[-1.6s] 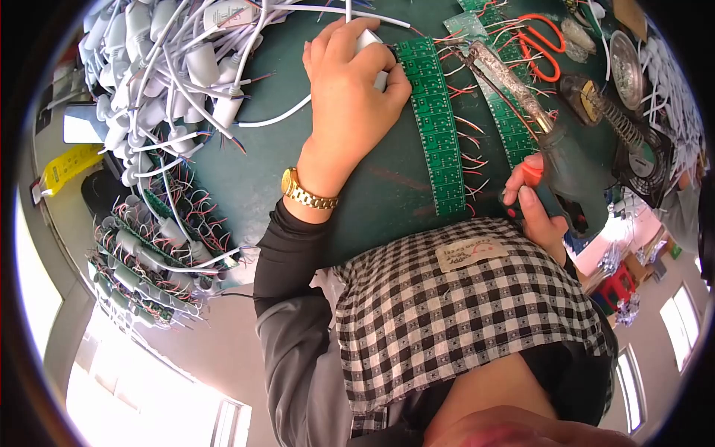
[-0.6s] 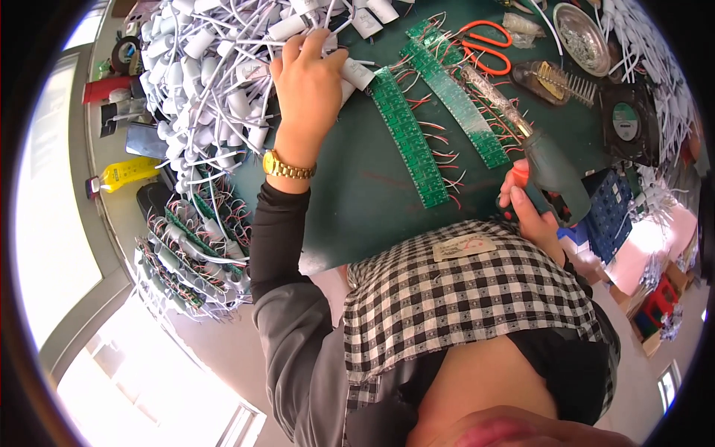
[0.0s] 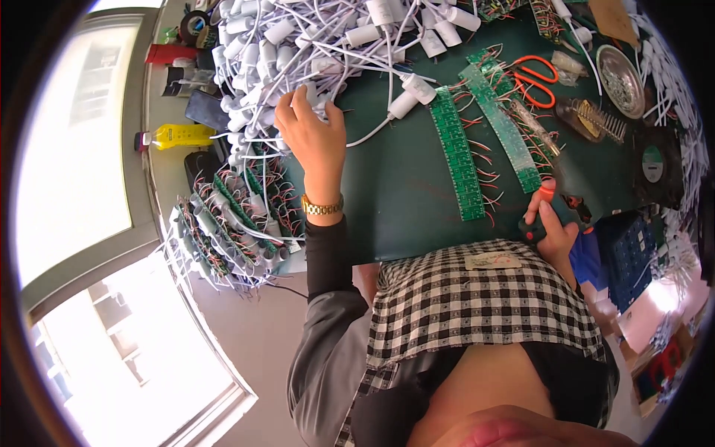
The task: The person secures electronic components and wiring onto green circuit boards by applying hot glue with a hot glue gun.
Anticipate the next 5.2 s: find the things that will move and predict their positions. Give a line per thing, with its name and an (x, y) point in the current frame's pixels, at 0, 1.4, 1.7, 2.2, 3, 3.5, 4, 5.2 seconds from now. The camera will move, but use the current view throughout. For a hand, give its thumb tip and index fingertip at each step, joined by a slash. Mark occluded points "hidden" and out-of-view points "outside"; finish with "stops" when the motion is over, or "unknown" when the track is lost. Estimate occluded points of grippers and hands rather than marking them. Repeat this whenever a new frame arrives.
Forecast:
dark green soldering gun with orange trigger: (566, 173) (569, 185) (577, 187) (570, 182) (528, 188) (528, 188) (531, 191) (541, 173)
white lamp socket with cable: (307, 95) (180, 15) (384, 108) (412, 122) (416, 121) (419, 122) (417, 122) (423, 131)
left hand: (325, 106)/(303, 86) (173, 13)/(155, 20) (384, 110)/(389, 97) (427, 130)/(427, 123) stops
right hand: (543, 204)/(546, 179) (542, 215)/(546, 188) (545, 215)/(548, 187) (543, 219)/(547, 189) (513, 214)/(507, 204) (512, 216)/(510, 206) (512, 220)/(510, 209) (517, 212)/(517, 179)

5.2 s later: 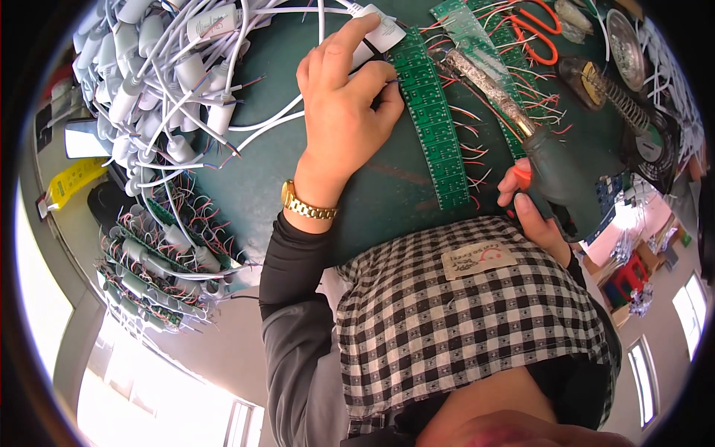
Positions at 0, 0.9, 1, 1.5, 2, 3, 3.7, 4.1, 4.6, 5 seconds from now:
dark green soldering gun with orange trigger: (547, 154) (543, 163) (540, 163) (517, 169) (510, 165) (546, 162) (547, 158) (549, 146) (554, 160) (554, 173)
left hand: (384, 83)/(389, 78) (385, 88)/(388, 79) (385, 90)/(388, 81) (386, 91)/(387, 84) (385, 90)/(383, 83) (389, 82)/(392, 75) (386, 88)/(384, 83) (376, 87)/(378, 68) outside outside
right hand: (514, 200)/(515, 158) (509, 203)/(508, 161) (509, 203)/(503, 164) (492, 201)/(494, 178) (492, 200)/(490, 178) (512, 198)/(509, 174) (513, 195)/(515, 165) (516, 188)/(518, 159) (522, 194)/(532, 166) (527, 202)/(537, 177)

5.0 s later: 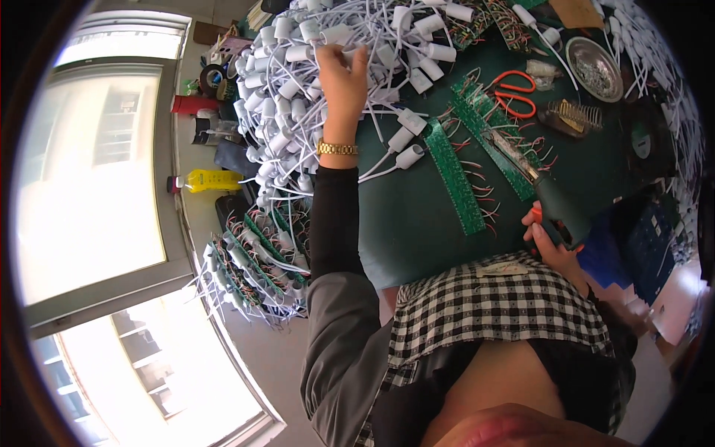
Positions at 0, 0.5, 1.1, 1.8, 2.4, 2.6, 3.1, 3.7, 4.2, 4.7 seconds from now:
dark green soldering gun with orange trigger: (550, 196) (538, 195) (516, 188) (514, 198) (526, 187) (528, 191) (526, 194) (523, 201) stops
white lamp socket with cable: (341, 58) (407, 187) (421, 169) (421, 167) (421, 167) (422, 166) (420, 171) (422, 170) stops
left hand: (366, 51)/(341, 52) (419, 177)/(419, 168) (428, 163)/(426, 162) (436, 152)/(428, 155) (435, 158)/(426, 160) stops
right hand: (535, 226)/(535, 201) (521, 227)/(520, 209) (507, 223)/(506, 209) (507, 226)/(503, 221) (508, 224)/(507, 214) (514, 226)/(509, 200) (513, 229)/(509, 206) (512, 232)/(510, 221) stops

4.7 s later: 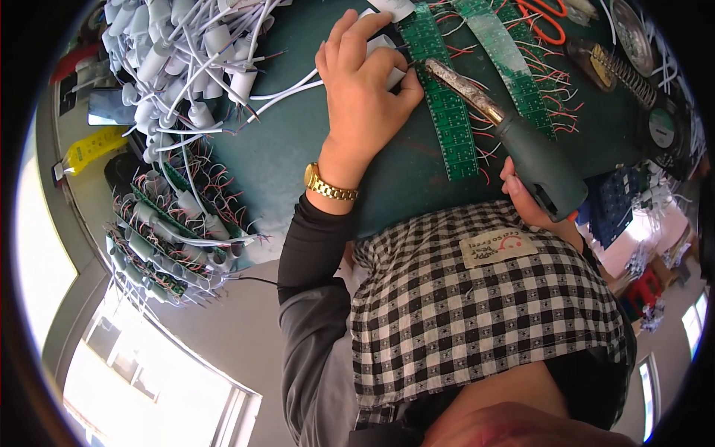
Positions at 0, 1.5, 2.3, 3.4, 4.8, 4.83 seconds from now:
dark green soldering gun with orange trigger: (526, 144) (566, 141) (549, 135) (551, 144) (531, 138) (531, 137)
white lamp socket with cable: (394, 76) (382, 82) (382, 82) (391, 26) hidden hidden
white lamp socket with cable: hidden hidden outside (391, 78) stops
left hand: (405, 70)/(398, 68) outside outside (407, 99)/(409, 86) (397, 66)/(387, 64) (397, 66)/(387, 64)
right hand: (508, 180)/(506, 171) (532, 176)/(536, 153) (525, 173)/(538, 152) (521, 181)/(525, 162) (512, 177)/(505, 149) (511, 177)/(504, 151)

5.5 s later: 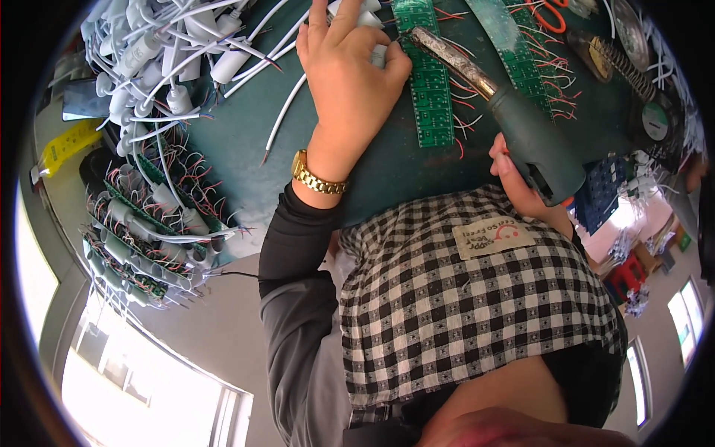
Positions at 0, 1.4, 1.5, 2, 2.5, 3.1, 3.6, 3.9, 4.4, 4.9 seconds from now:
dark green soldering gun with orange trigger: (520, 121) (510, 129) (511, 128) (533, 133) (542, 134) (544, 137) (545, 129) (546, 126) (549, 143) (575, 133)
green circuit board strip: (428, 69) (428, 69) (428, 69) (428, 69) (428, 69) (428, 69) (428, 69) (458, 52) (463, 51) (463, 51)
white lamp socket with cable: hidden hidden hidden hidden hidden outside outside outside (375, 32) (375, 32)
left hand: (388, 46)/(378, 44) (385, 46)/(375, 41) (385, 45)/(375, 41) (387, 45)/(377, 43) (392, 41)/(379, 42) (386, 49)/(377, 46) (406, 56)/(394, 37) (413, 52)/(429, 31) outside (290, 159)/(264, 144)
right hand: (502, 154)/(498, 145) (494, 161)/(489, 150) (493, 161)/(488, 148) (504, 165)/(503, 140) (508, 167)/(505, 157) (511, 168)/(510, 157) (511, 164)/(512, 140) (516, 159)/(519, 138) (516, 170)/(522, 137) (540, 159)/(547, 131)

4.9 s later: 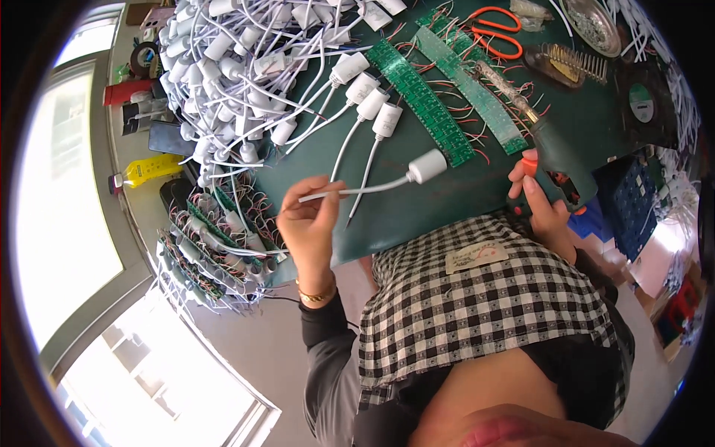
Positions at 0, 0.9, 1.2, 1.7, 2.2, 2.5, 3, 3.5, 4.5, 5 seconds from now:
dark green soldering gun with orange trigger: (552, 145) (513, 105) (536, 108) (550, 110) (555, 132) (513, 156) (518, 156) (510, 168) (526, 163) (526, 159)
white lamp socket with cable: (387, 120) (389, 113) (385, 83) stops
white lamp socket with cable: (427, 167) (420, 187) (420, 187) (400, 170) (388, 124) (382, 121) (384, 111) (383, 108) hidden hidden
left hand: (323, 195)/(305, 184) (357, 143)/(359, 132) (367, 113)/(378, 86) (398, 182)/(415, 158) (404, 130)/(405, 122) (400, 119)/(400, 111) stops
right hand: (524, 178)/(524, 151) (503, 140)/(481, 119) (522, 146)/(503, 119) (526, 156)/(517, 119) (525, 169)/(524, 140) (491, 192)/(486, 170) (497, 196)/(490, 163) (494, 205)/(491, 190) (505, 202)/(495, 172) (507, 197)/(502, 173)

